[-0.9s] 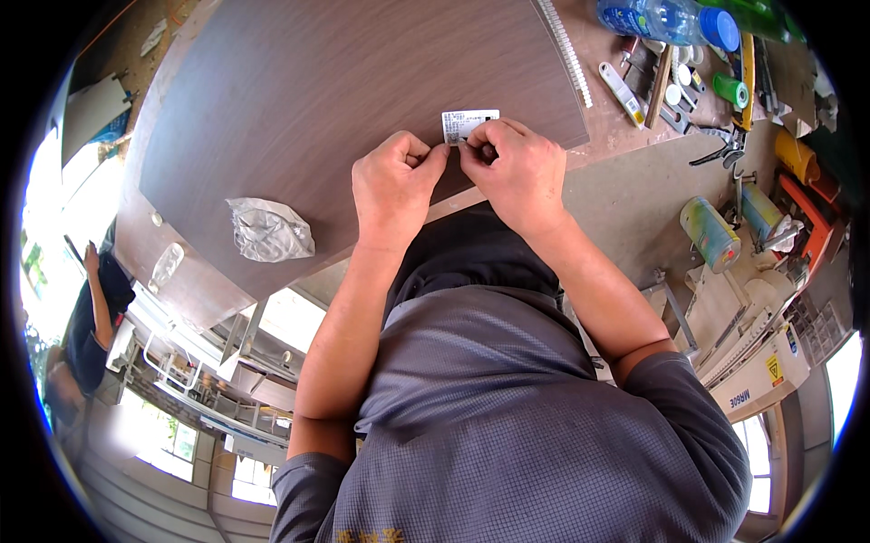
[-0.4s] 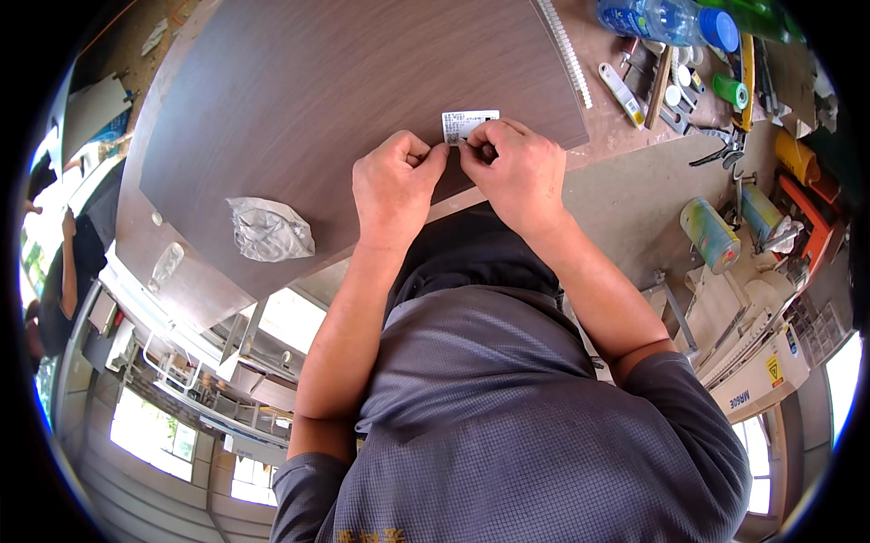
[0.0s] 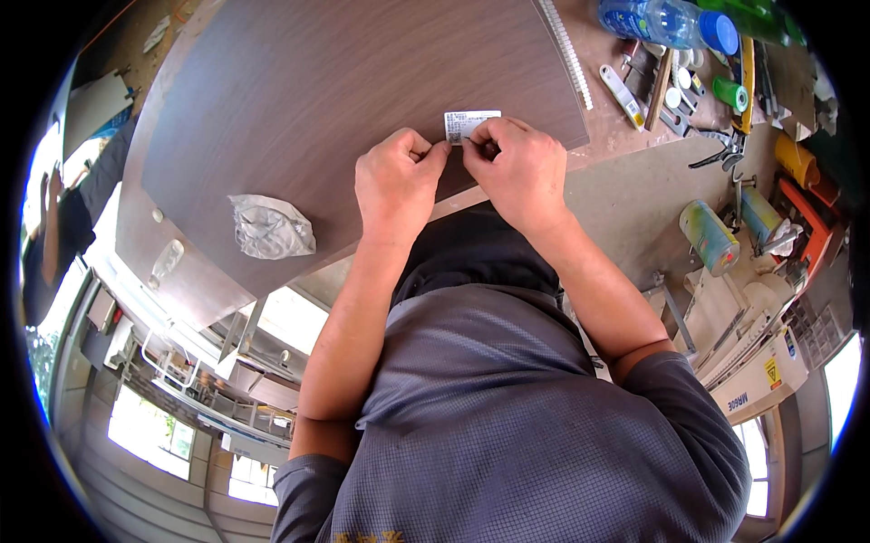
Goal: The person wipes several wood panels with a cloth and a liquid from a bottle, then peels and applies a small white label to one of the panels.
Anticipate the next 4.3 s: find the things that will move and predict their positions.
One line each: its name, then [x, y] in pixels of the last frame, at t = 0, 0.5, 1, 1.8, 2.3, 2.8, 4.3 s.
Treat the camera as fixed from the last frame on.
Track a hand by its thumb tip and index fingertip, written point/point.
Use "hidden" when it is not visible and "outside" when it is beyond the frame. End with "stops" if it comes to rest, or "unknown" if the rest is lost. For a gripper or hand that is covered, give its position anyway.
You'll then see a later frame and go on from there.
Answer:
left hand: [442, 146]/[424, 164] [442, 147]/[424, 164] [447, 139]/[433, 165] [451, 137]/[433, 164] [450, 138]/[433, 164] [442, 139]/[428, 162] [338, 210]/[287, 199]
right hand: [471, 145]/[483, 144] [473, 140]/[482, 141] [473, 137]/[482, 135] [475, 136]/[481, 137] [482, 138]/[502, 137] [464, 134]/[503, 127] [491, 70]/[525, 71]

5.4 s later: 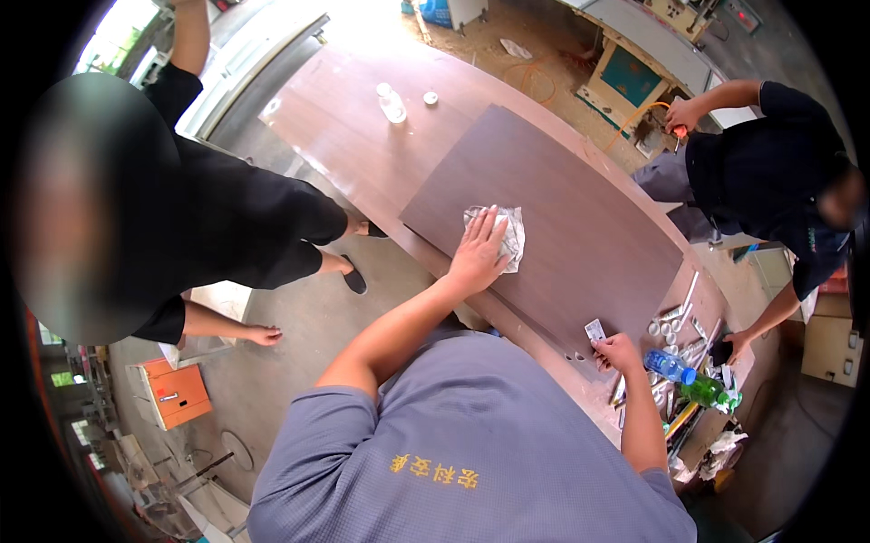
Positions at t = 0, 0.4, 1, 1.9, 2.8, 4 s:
crumpled white cloth: [499, 238] [478, 156] [556, 157] [599, 263] [644, 363] [716, 407]
left hand: [503, 254]/[499, 217] [505, 189]/[495, 154] [566, 191]/[566, 155] [580, 227]/[596, 242] [632, 336]/[645, 327] [709, 391]/[727, 396]
right hand: [593, 342]/[595, 356] [590, 373]/[581, 379] [499, 456]/[494, 458] [610, 308]/[610, 287] [620, 366]/[621, 350] [714, 409]/[713, 401]

